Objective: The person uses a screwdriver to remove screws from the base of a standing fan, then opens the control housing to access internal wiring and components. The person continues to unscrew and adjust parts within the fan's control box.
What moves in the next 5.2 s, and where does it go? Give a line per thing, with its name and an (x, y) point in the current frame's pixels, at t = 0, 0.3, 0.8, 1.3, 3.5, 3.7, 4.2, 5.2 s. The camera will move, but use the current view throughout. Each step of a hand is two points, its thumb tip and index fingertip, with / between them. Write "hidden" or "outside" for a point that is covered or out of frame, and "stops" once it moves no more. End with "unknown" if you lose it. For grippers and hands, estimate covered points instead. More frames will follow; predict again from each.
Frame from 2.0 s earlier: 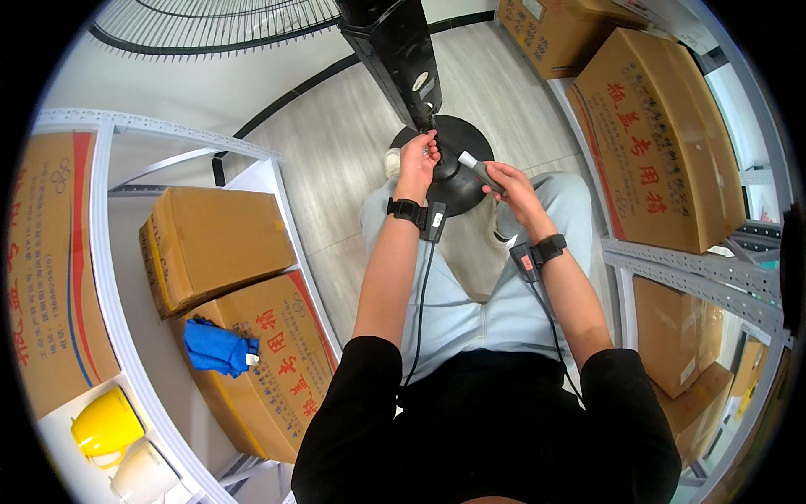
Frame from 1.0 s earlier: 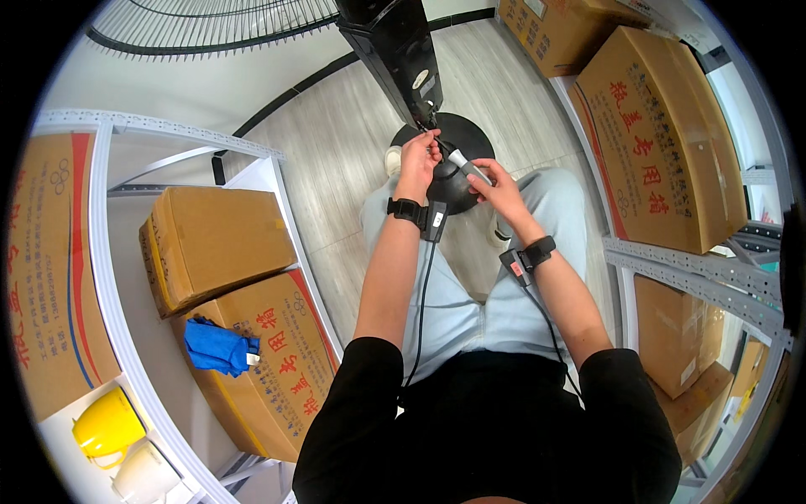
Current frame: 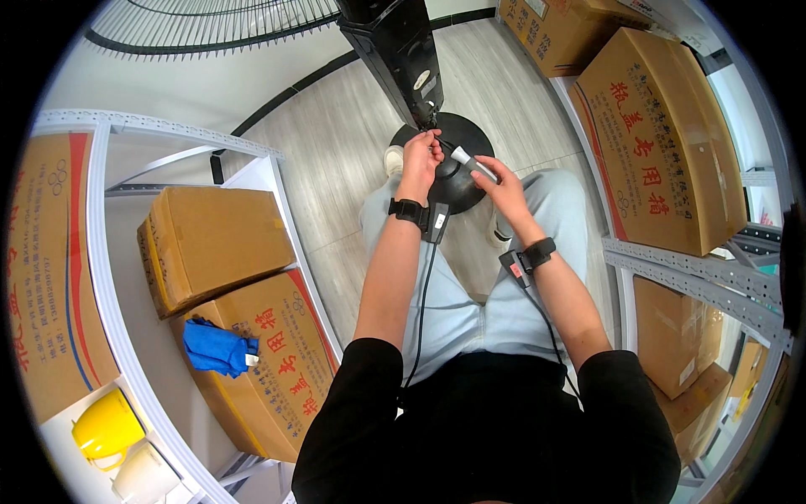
gray and white screwdriver: (466, 160) (464, 161) (464, 159) (468, 155) (473, 161) (476, 164) (482, 167) (485, 131)
left hand: (430, 131)/(438, 132) (428, 130)/(439, 133) (435, 128)/(446, 137) (436, 131)/(439, 141) (426, 136)/(434, 133) (418, 135)/(426, 132) (424, 131)/(430, 133) (450, 114)/(458, 114)
right hand: (473, 172)/(475, 157) (472, 174)/(471, 163) (486, 159)/(478, 157) (487, 163)/(485, 156) (489, 166)/(483, 162) (493, 169)/(487, 163) (502, 168)/(495, 165) (504, 131)/(493, 132)

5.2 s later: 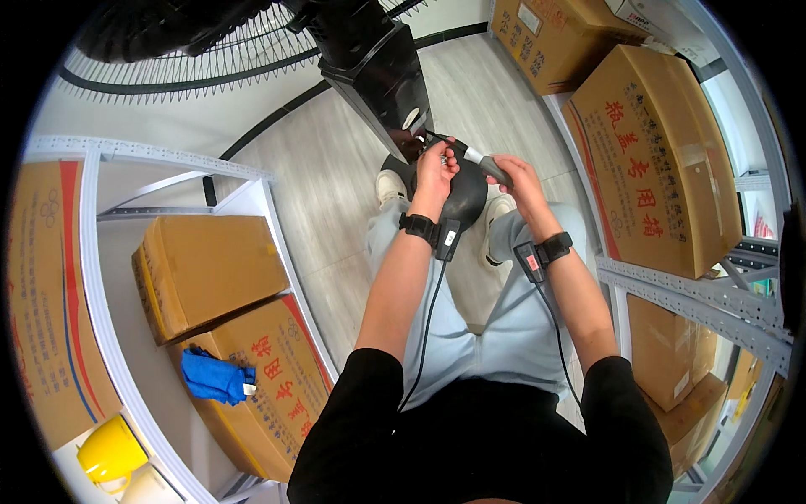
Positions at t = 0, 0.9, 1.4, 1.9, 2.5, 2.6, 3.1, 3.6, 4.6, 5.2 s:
right hand: (498, 160)/(488, 160) (490, 170)/(485, 163) (493, 167)/(487, 162) (489, 174)/(489, 157) (494, 165)/(487, 157) (492, 168)/(485, 158) (490, 171)/(487, 157) (491, 166)/(487, 157) (482, 177)/(479, 163) (488, 163)/(482, 159)

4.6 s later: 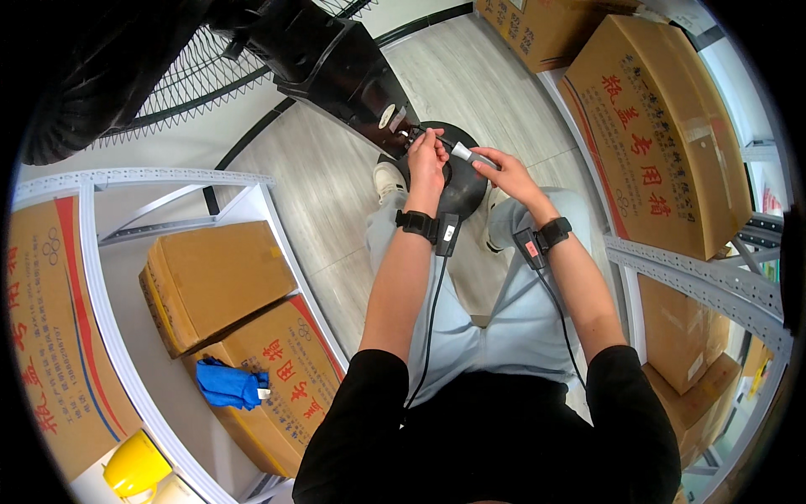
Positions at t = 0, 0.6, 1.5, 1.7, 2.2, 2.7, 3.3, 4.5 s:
left hand: (428, 128)/(440, 130) (428, 126)/(439, 129) (434, 125)/(444, 133) (438, 125)/(446, 136) stops
right hand: (475, 167)/(471, 152) (479, 152)/(473, 148) (489, 152)/(479, 168) (487, 153)/(485, 155) (491, 154)/(486, 159) (495, 151)/(487, 166) (491, 154)/(486, 164) (495, 155)/(490, 156)

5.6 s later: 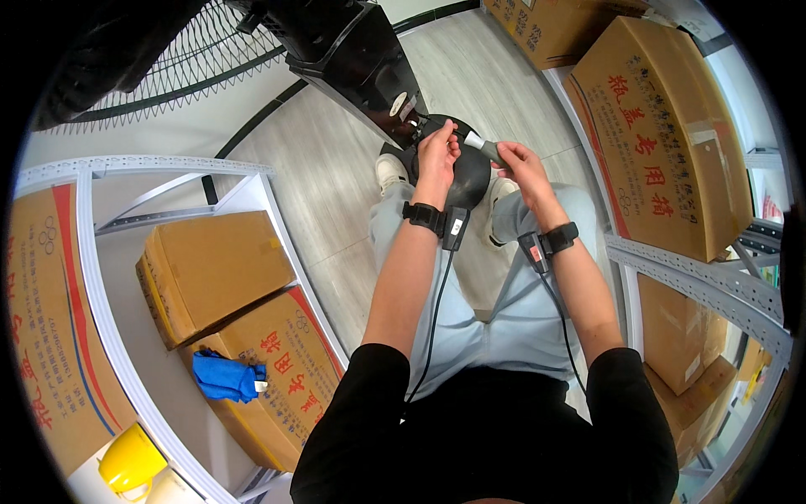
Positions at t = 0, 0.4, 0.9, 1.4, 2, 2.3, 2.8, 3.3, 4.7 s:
gray and white screwdriver: (480, 144) (478, 147) (479, 147) (486, 145) (499, 152) (507, 144) (491, 153) (498, 161) (487, 144)
small silver screws: hidden hidden hidden (435, 143) (432, 147) (431, 150) (447, 173) (469, 171) (477, 186)
left hand: (448, 121)/(454, 126) (444, 121)/(453, 125) (441, 122)/(453, 122) (433, 125)/(438, 120) (429, 122)/(440, 123) (423, 131)/(435, 130) (438, 150)/(456, 152) (460, 145)/(481, 147) (453, 153)/(482, 150)
right hand: (497, 148)/(494, 146) (500, 144)/(489, 158) (497, 147)/(489, 159) (502, 149)/(500, 148) (517, 155)/(514, 155) (526, 151)/(523, 147) (507, 166)/(507, 158) (523, 175)/(526, 161) (485, 157)/(472, 163)

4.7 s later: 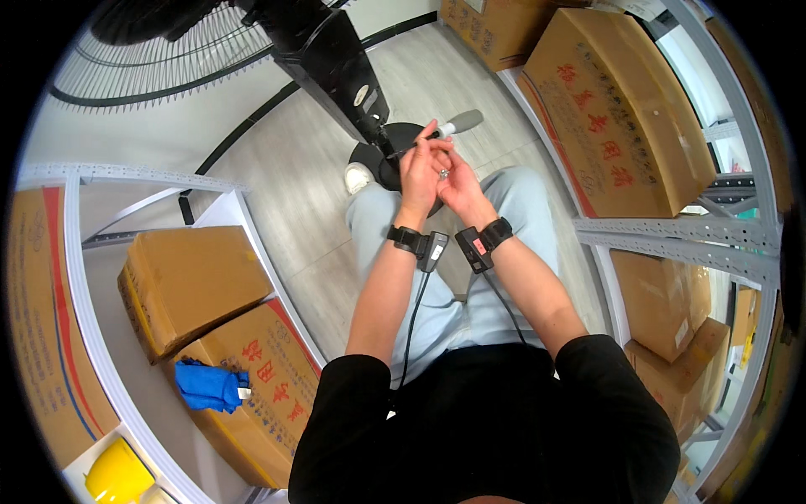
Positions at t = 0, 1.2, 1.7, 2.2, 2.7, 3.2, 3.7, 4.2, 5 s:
gray and white screwdriver: (448, 129) (435, 129) (433, 128) (433, 129) (430, 130) (440, 152) (435, 100) (384, 79) (372, 84)
left hand: (418, 138)/(445, 136) (403, 130)/(414, 122) (400, 129)/(412, 121) (402, 129)/(413, 121) (398, 129)/(413, 121) (405, 138)/(432, 141) (314, 101)/(307, 80) (320, 88)/(357, 57) (310, 91)/(355, 59)
right hand: (449, 147)/(437, 152) (662, 150)/(663, 154) (669, 150)/(670, 154) (672, 153)/(673, 157) (692, 162)/(688, 165) (446, 168)/(444, 143) (409, 108)/(412, 95) (353, 100)/(378, 53) (343, 106)/(375, 42)

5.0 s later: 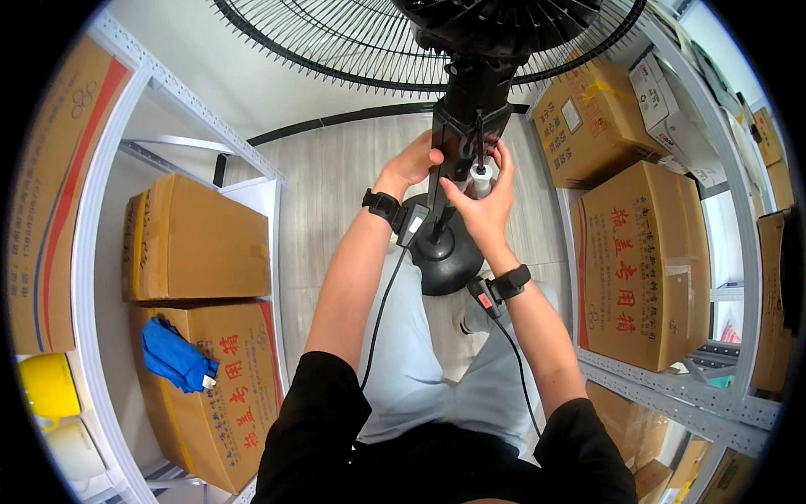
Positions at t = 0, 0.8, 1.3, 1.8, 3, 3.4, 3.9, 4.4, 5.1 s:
gray and white screwdriver: (480, 176) (476, 181) (476, 186) (477, 182) (478, 260) (483, 260) (499, 249) (506, 279) (435, 249)
black fan control panel cover: (438, 154) (436, 151) (430, 153) (390, 152) (383, 227) (380, 220) (372, 234) (374, 237) (367, 226)
left hand: (432, 156)/(470, 140) (432, 156)/(474, 140) (425, 160)/(451, 140) (379, 181)/(397, 138) (315, 201)/(360, 178) (369, 211)/(385, 204) (386, 236)/(377, 219) (386, 243)/(383, 225) (393, 239)/(384, 217)
right hand: (446, 182)/(501, 140) (446, 184)/(500, 144) (447, 187)/(501, 147) (449, 183)/(501, 145) (461, 266)/(461, 253) (462, 265)/(467, 253) (484, 273)/(488, 253) (521, 301)/(524, 273) (456, 253)/(472, 236)

